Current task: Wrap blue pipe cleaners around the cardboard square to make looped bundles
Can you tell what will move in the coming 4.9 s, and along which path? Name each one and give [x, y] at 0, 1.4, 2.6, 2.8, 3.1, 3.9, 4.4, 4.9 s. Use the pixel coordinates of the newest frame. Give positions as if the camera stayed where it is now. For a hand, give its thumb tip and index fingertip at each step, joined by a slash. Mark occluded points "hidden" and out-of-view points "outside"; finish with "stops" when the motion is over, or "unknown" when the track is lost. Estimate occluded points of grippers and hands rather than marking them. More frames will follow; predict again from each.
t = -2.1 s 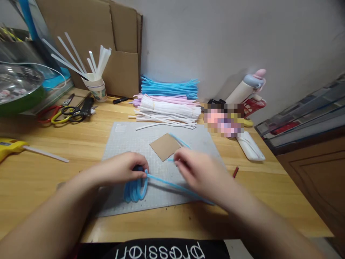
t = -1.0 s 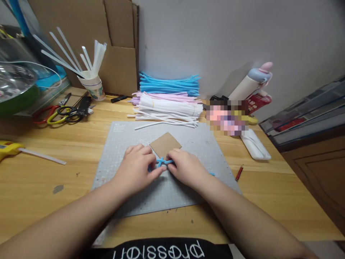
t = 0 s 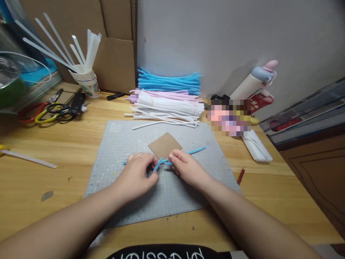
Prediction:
looped blue pipe cleaner bundle: [158, 166] [151, 183] [152, 183] [152, 184] [152, 184] [150, 185] stops
left hand: [154, 172]/[157, 170] [164, 170]/[162, 169] [165, 168]/[161, 168] [164, 168]/[160, 169] [164, 168]/[161, 169] [162, 169]/[160, 172] stops
right hand: [169, 156]/[173, 164] [166, 166]/[164, 171] [164, 164]/[164, 169] [165, 164]/[165, 170] [166, 166]/[165, 169] [203, 175]/[209, 183] [170, 168]/[171, 178] [175, 169]/[178, 179]

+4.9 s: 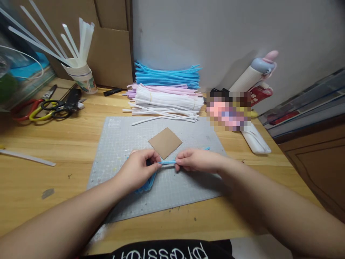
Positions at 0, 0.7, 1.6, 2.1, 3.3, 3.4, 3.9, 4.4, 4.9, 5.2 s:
right hand: [175, 163]/[178, 172] [155, 168]/[159, 176] [168, 158]/[167, 160] [169, 162]/[165, 157] [166, 161]/[165, 168] [165, 161]/[164, 168] [164, 162]/[165, 170] [164, 161]/[166, 169] [164, 161]/[167, 170] [165, 162]/[165, 166]

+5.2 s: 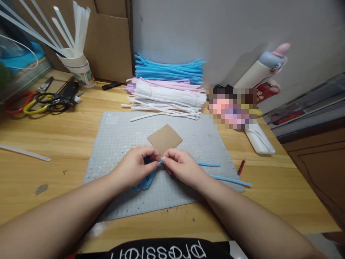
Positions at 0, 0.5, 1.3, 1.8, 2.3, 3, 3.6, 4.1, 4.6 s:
left hand: [160, 162]/[160, 165] [161, 161]/[159, 163] [162, 161]/[160, 160] [159, 162]/[159, 164] [161, 163]/[161, 164] [161, 164]/[158, 157] [161, 163]/[156, 157] [161, 162]/[159, 157] [158, 161]/[158, 163]
right hand: [164, 160]/[164, 164] [167, 163]/[160, 160] [164, 162]/[161, 156] [165, 160]/[161, 162] [165, 161]/[160, 162] [163, 163]/[156, 159] [161, 163]/[156, 162] [162, 163]/[158, 162] [163, 163]/[159, 159]

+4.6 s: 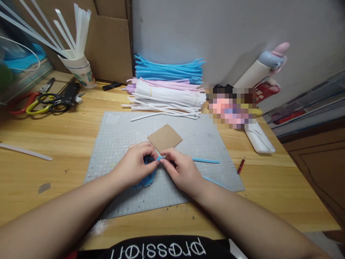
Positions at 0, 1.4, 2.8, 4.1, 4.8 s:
left hand: [158, 160]/[157, 162] [159, 156]/[160, 158] [161, 158]/[159, 163] [162, 162]/[158, 166] [162, 167]/[158, 166]
right hand: [162, 161]/[158, 158] [164, 159]/[161, 162] [165, 160]/[161, 163] [163, 165]/[163, 166] [164, 165]/[163, 170]

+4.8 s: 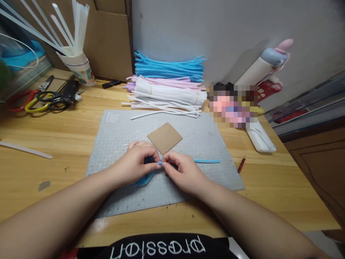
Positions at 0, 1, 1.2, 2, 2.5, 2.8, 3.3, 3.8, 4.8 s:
looped blue pipe cleaner bundle: [147, 176] [146, 175] [146, 176] [140, 172] [143, 153] [143, 156] [146, 166] [145, 161] [143, 155]
left hand: [162, 166]/[158, 165] [163, 162]/[158, 165] [164, 164]/[158, 167] [140, 164]/[139, 156] [145, 137]/[144, 134] [150, 136]/[156, 143] [162, 151]/[160, 152] [158, 153]/[153, 146] [160, 155]/[153, 146]
right hand: [164, 164]/[163, 168] [161, 161]/[161, 162] [161, 161]/[161, 164] [160, 164]/[160, 167] [162, 162]/[159, 161] [163, 163]/[162, 165] [164, 161]/[159, 161] [170, 157]/[164, 156] [180, 148]/[172, 147]

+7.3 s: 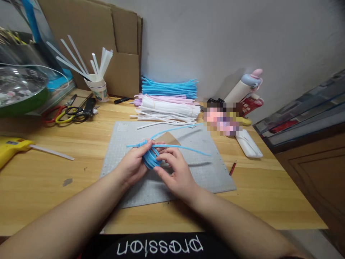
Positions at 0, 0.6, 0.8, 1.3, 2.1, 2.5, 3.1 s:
looped blue pipe cleaner bundle: [151, 156] [151, 159] [151, 159] [153, 161] [156, 160] [152, 165] [153, 166]
left hand: [153, 141]/[160, 144] [151, 141]/[160, 145] [150, 140]/[159, 145] [153, 144]/[164, 148] [153, 141]/[159, 150] [153, 141]/[159, 152] [153, 142]/[160, 153]
right hand: [157, 169]/[156, 161] [154, 172]/[154, 164] [154, 170]/[157, 167] [151, 175]/[152, 167] [154, 172]/[154, 172] [150, 182]/[158, 182] [148, 185]/[164, 183]

